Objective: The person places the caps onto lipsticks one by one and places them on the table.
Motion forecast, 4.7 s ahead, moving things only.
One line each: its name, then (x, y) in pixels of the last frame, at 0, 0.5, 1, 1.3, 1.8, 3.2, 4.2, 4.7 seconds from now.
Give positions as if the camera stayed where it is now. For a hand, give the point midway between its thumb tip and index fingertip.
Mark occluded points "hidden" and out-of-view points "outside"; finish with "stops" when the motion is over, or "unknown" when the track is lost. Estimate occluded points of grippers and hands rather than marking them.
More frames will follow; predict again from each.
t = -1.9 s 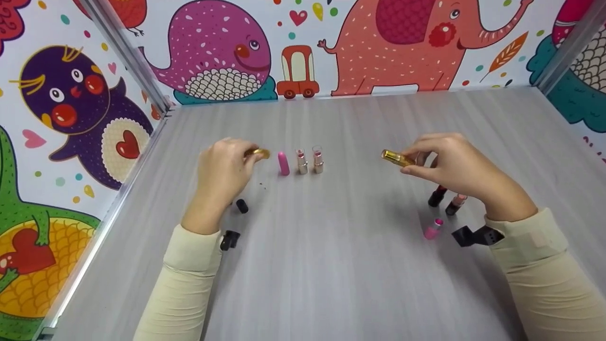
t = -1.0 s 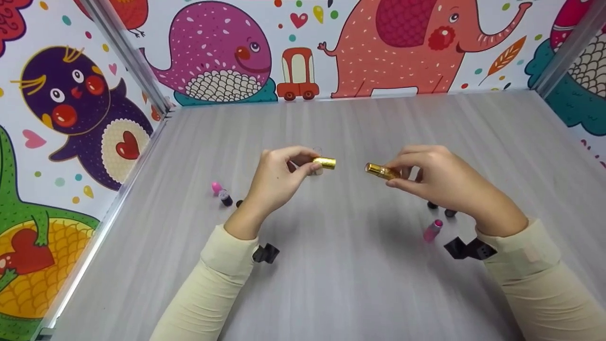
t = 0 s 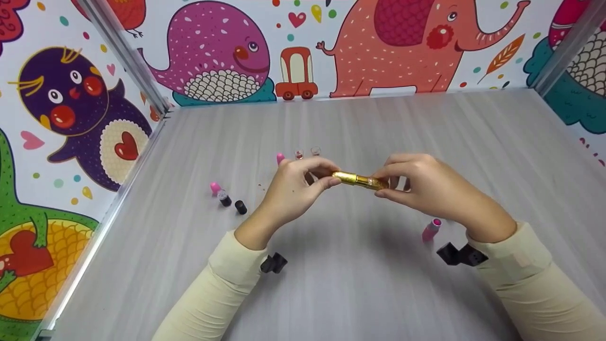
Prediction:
gold lipstick cap: (345, 177) (348, 181) (350, 185) (350, 185) (350, 185) (344, 176) (335, 154) (340, 151)
gold lipstick: (371, 183) (373, 183) (373, 185) (374, 185) (374, 186) (366, 177) (350, 159) (349, 160)
left hand: (341, 182) (345, 187) (347, 189) (348, 190) (348, 191) (340, 182) (333, 157) (342, 154)
right hand: (374, 197) (372, 196) (372, 197) (372, 197) (371, 197) (377, 190) (419, 145) (418, 144)

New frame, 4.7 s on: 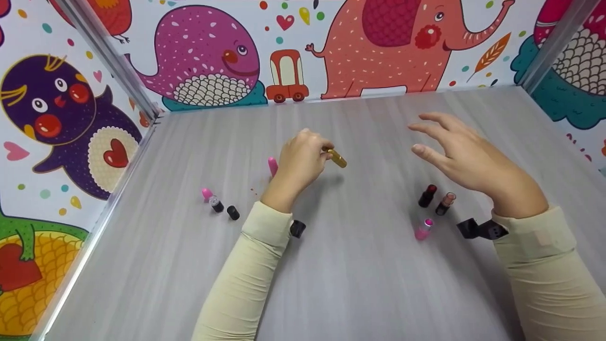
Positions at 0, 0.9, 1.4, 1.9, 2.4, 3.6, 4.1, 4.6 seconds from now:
gold lipstick: (341, 162) (327, 169) stops
left hand: (333, 157) (327, 156) (329, 155) (328, 156) (328, 149) (232, 180) (215, 199) (219, 196)

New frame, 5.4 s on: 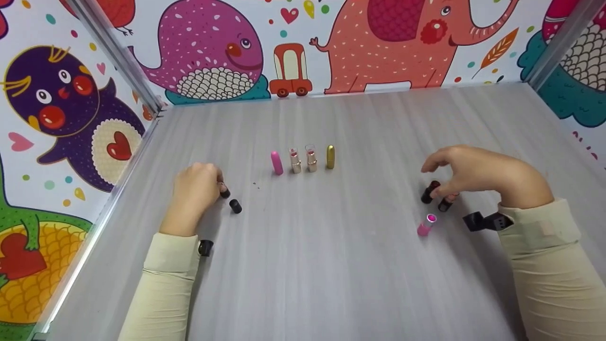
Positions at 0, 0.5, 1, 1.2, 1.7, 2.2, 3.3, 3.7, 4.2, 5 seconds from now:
black lipstick cap with clear top: (223, 190) (224, 191) (224, 191) (224, 191) (223, 191) (223, 191) (225, 158) (259, 164) (282, 172) (307, 179)
red lipstick in black tube: (430, 192) (430, 192) (424, 189) (422, 187) (426, 173) (426, 167) (403, 172) (400, 173) (395, 175) (375, 185)
left hand: (221, 190) (219, 191) (220, 190) (220, 190) (220, 190) (220, 191) (223, 160) (253, 169) (276, 177) (299, 184)
right hand: (426, 190) (432, 200) (423, 198) (421, 197) (423, 184) (424, 178) (401, 185) (400, 186) (394, 188) (375, 196)

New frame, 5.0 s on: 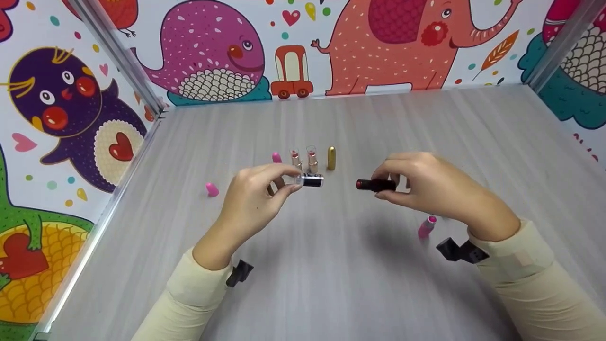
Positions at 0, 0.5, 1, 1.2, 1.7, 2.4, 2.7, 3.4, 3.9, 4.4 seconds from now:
black lipstick cap with clear top: (309, 180) (323, 185) (329, 189) (331, 191) (336, 195) stops
red lipstick in black tube: (376, 186) (367, 190) (364, 193) stops
left hand: (301, 185) (314, 191) (320, 195) (322, 197) (327, 201) (330, 205) (331, 198) (331, 203) stops
right hand: (376, 197) (366, 200) (363, 203) (362, 204) (360, 205) stops

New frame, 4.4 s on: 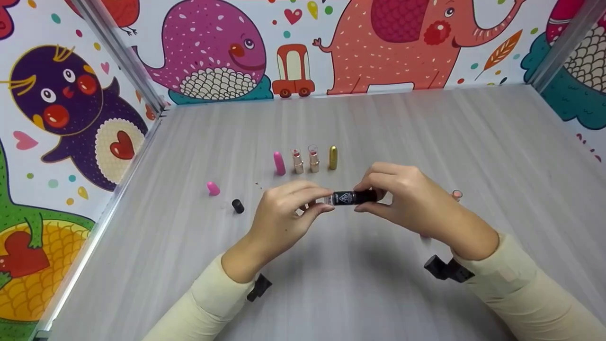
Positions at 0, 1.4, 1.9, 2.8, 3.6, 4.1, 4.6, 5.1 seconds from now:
black lipstick cap with clear top: (339, 198) (332, 188) (323, 180) (354, 168) (355, 150) stops
red lipstick in black tube: (365, 196) (356, 187) (344, 180) (358, 180) (354, 162) stops
left hand: (333, 206) (324, 195) (317, 185) (360, 168) (359, 150) stops
right hand: (357, 207) (366, 194) (397, 162) (428, 142) (425, 146) (423, 147) stops

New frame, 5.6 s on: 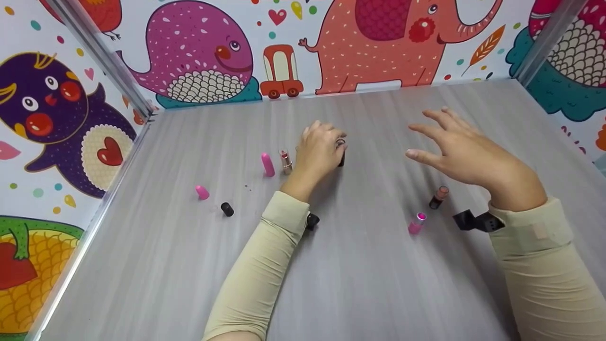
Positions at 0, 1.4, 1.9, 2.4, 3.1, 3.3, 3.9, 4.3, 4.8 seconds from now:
short black lipstick cap: (226, 208) (226, 208) (226, 208) (231, 198) stops
peach lipstick in black tube: (438, 197) (438, 197) (438, 197) (438, 197) (438, 197) (438, 197) (437, 198) (433, 189) (422, 161)
left hand: (346, 144) (249, 167) (226, 208) (228, 203) stops
right hand: (407, 147) (406, 148) (407, 149) (412, 148) (437, 195) (439, 210) (434, 210) (433, 200) (420, 177)

